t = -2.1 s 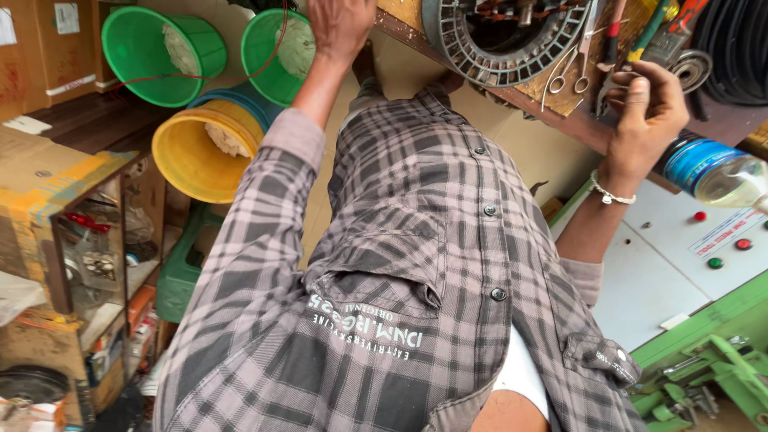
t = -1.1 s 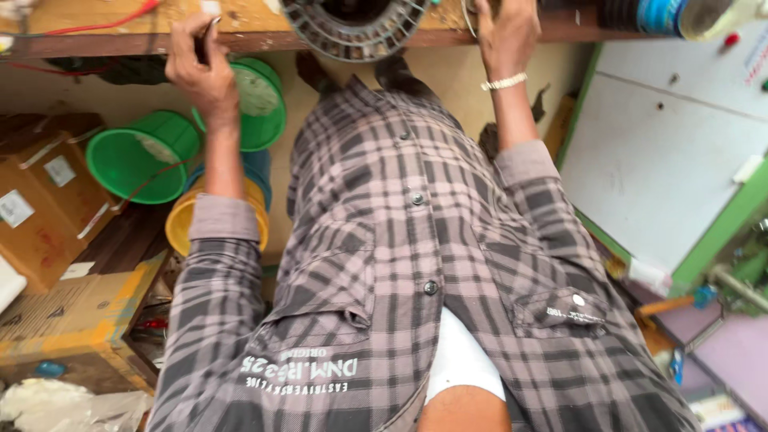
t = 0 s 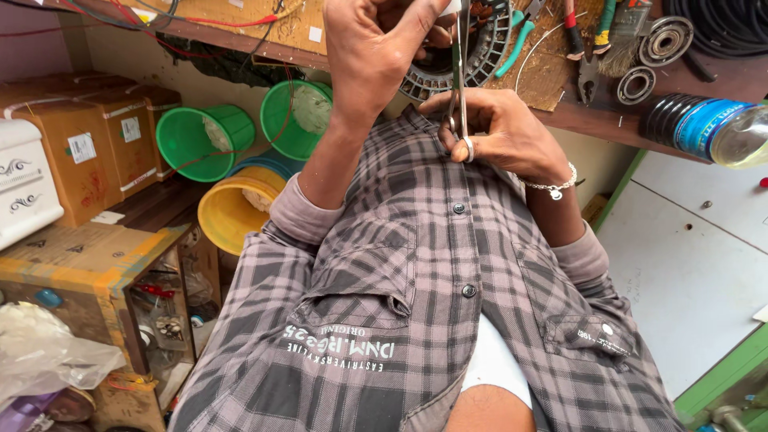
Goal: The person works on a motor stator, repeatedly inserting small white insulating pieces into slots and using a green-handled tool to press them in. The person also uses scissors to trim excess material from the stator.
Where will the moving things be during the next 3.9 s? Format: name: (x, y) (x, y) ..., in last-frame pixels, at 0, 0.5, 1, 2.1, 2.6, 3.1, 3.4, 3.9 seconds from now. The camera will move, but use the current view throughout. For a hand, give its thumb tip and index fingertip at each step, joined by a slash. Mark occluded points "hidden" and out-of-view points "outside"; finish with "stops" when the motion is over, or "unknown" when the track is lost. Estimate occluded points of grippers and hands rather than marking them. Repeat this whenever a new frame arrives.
metal scissors: (461, 74) (456, 84) (481, 80) (469, 88) (465, 79) (548, 65) (558, 44) (550, 32)
small white insulating piece: (451, 6) hidden hidden (457, 26) (454, 23) (450, 54) (448, 72) (464, 77)
left hand: outside (425, 11)/(432, 19) (407, 5)/(429, 5) (449, 12)/(451, 18) (451, 6)/(454, 0) (405, 11)/(432, 4) (438, 65)/(436, 67) (448, 79)/(447, 73)
right hand: (444, 158)/(425, 110) (440, 153)/(428, 113) (451, 138)/(445, 108) (448, 172)/(438, 123) (445, 170)/(436, 129) (523, 119)/(528, 89) (544, 81)/(562, 74) (461, 83)/(471, 61)

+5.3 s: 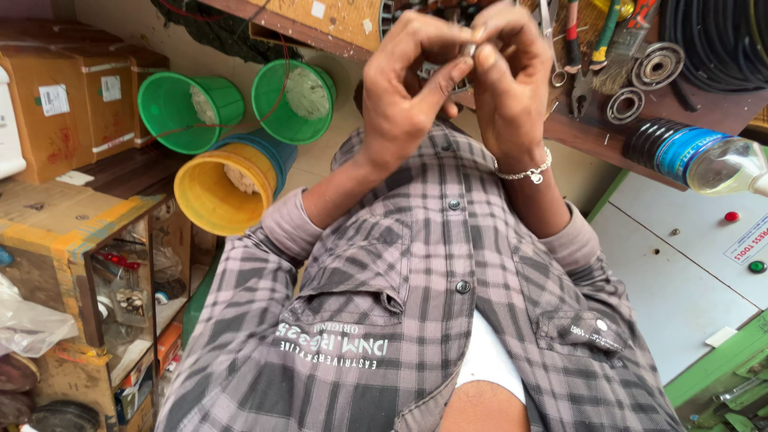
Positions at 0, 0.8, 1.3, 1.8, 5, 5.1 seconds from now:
copper-wound motor stator with shaft: (467, 12) (467, 12) (467, 12) (467, 12) (445, 14) (435, 10)
small white insulating piece: (470, 49) (443, 86) (444, 91) (441, 75) hidden hidden
left hand: (468, 65)/(467, 43) (433, 90)/(436, 79) (438, 89)/(437, 86) (437, 77)/(435, 71) (457, 12)/(444, 18) unknown
right hand: (484, 59)/(481, 43) (447, 83)/(449, 72) (446, 90)/(455, 89) (446, 74)/(446, 68) (472, 4)/outside (475, 5)/outside

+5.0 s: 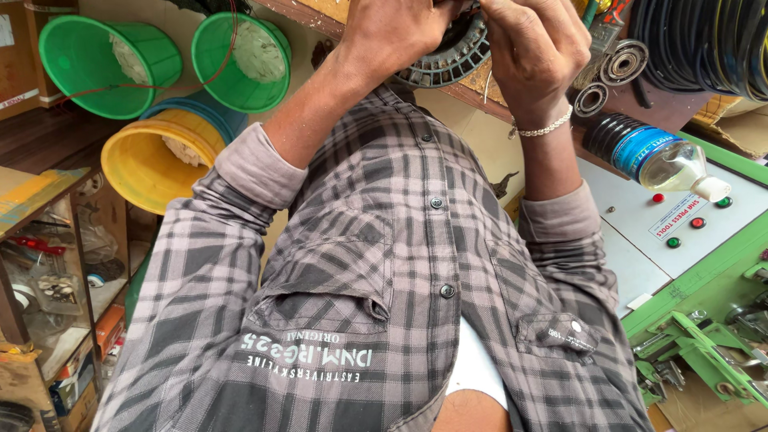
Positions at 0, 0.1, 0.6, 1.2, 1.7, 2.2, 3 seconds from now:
copper-wound motor stator with shaft: (462, 10) (462, 12) (453, 20) (444, 30) (442, 35) (441, 29) (439, 24)

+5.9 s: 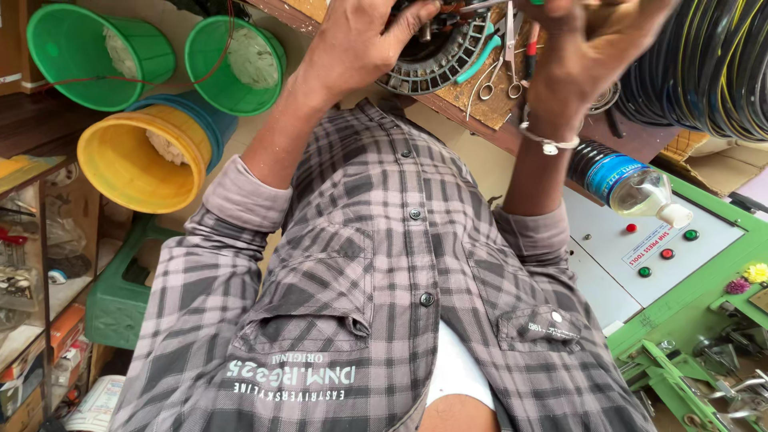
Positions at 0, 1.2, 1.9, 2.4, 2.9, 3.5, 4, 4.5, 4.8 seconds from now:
metal scissors: (508, 58) (508, 58) (509, 80) (511, 93) (520, 139) (485, 133) (485, 139) (494, 143) (456, 138)
small white insulating piece: hidden hidden hidden outside (499, 56) (473, 61) (466, 59) (458, 57) (458, 63)
screwdriver with yellow-green handle: (528, 4) outside hidden hidden hidden hidden hidden (591, 54) (591, 54)
right hand: (560, 1)/outside (502, 6)/outside (522, 84)/(518, 89) (482, 128)/(522, 106) (448, 189)/(448, 132) (433, 200)/(419, 146) (438, 184)/(433, 145) (434, 201)/(424, 133) (417, 207)/(402, 145)

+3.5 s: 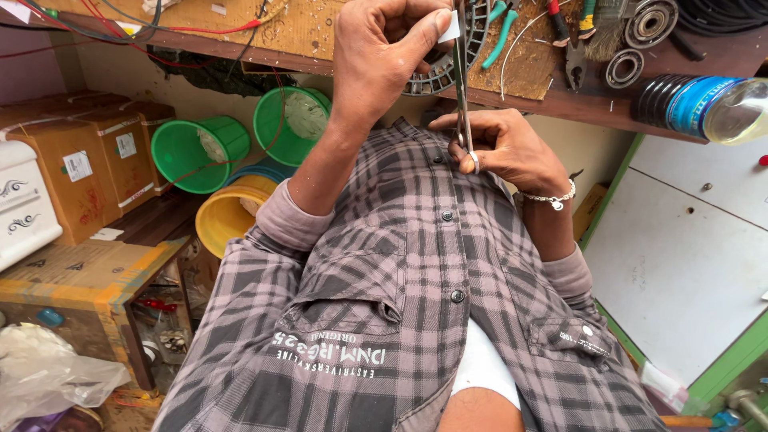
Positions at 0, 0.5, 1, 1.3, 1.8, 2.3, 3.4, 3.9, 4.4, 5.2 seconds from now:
metal scissors: (462, 84) (470, 91) (463, 85) (429, 93) (426, 90) (543, 28) (521, 19) stops
small white insulating piece: (449, 28) (436, 27) (421, 26) (421, 31) (409, 32) (410, 39) (395, 79) (403, 60) (418, 67) (414, 93)
left hand: (439, 17)/(446, 8) outside (409, 24)/(412, 3) (410, 22)/(415, 9) (398, 19)/(400, 14) (392, 43)/(395, 31) (388, 80)/(392, 76) (399, 73)/(388, 65) (410, 72)/(406, 61) (409, 95)/(412, 91)
right hand: (453, 172)/(434, 128) (456, 157)/(448, 124) (443, 168)/(429, 112) (428, 178)/(412, 129) (423, 167)/(417, 138) (526, 65)/(550, 45) (402, 90)/(403, 76) (409, 53)/(411, 47) (424, 61)/(424, 47) (421, 98)/(422, 93)

